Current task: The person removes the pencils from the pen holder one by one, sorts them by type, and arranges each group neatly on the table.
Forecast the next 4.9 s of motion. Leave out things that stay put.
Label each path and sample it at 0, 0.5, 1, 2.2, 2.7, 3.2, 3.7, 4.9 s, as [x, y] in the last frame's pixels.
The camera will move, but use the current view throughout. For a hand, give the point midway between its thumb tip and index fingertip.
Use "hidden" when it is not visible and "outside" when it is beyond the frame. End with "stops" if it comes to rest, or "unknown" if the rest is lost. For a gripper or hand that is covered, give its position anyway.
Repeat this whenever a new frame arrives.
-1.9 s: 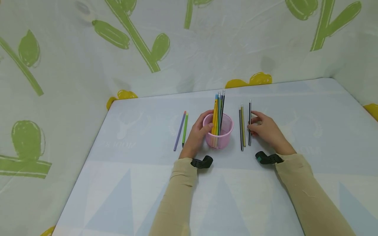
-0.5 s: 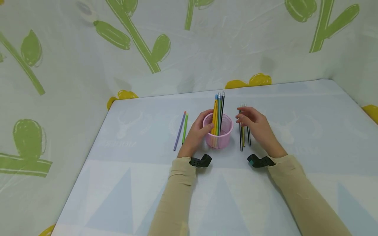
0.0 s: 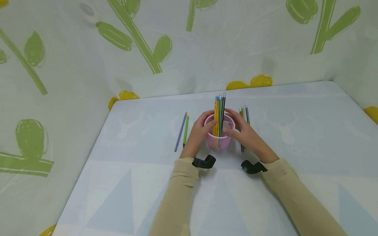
yellow pencil with blue eraser: [216, 122] [214, 122] [211, 121] [178, 113] [176, 128] [180, 127] [181, 124] [178, 134]
left hand: [215, 116] [215, 115] [211, 114] [172, 104] [176, 119] [178, 125] [180, 121] [212, 120]

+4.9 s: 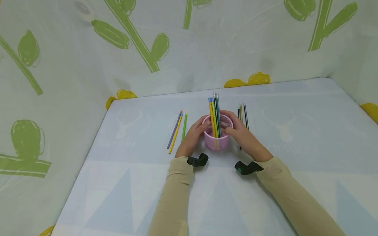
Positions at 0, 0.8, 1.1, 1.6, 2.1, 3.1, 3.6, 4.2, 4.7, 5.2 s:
teal striped pencil: [219, 119] [220, 120] [221, 120] [231, 111] [247, 104] [255, 122] [250, 126] stops
right hand: [220, 121] [217, 117] [218, 116] [229, 107] [249, 97] [253, 112] [250, 116] [246, 109] [226, 114] [221, 125]

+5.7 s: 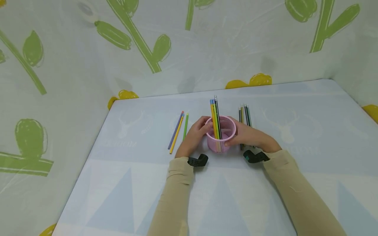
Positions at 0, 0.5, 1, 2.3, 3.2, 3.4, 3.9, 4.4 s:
yellow pencil with blue eraser: [214, 125] [215, 124] [213, 124] [179, 112] [181, 130] [182, 130] [185, 128] hidden
left hand: [212, 120] [213, 115] [212, 114] [172, 99] [181, 120] [181, 122] [184, 120] [199, 113]

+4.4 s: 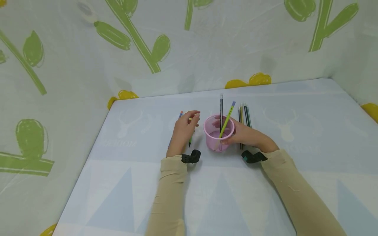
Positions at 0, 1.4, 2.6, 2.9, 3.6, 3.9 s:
black pencil with silver tip: [221, 120] [221, 120] [229, 114] [229, 109] [256, 96] [266, 102]
left hand: [198, 113] [214, 119] [216, 121] stops
right hand: [217, 131] [228, 125] [227, 108] [232, 104] [263, 92] [273, 93]

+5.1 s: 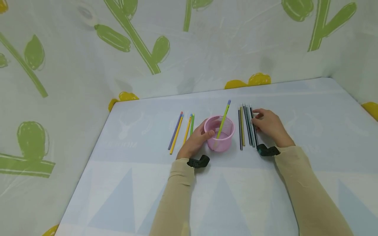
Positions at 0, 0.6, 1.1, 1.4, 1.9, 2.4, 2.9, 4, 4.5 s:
lime green pencil with purple eraser: [223, 121] [223, 121] [223, 121] [223, 121] [223, 121] [223, 118] [219, 118] [178, 117] [180, 128]
left hand: [215, 124] [215, 124] [216, 124] [215, 123] [215, 121] [222, 114] [223, 115] [176, 108] [183, 119]
right hand: [253, 114] [236, 112] [228, 121] [223, 128] [218, 129] stops

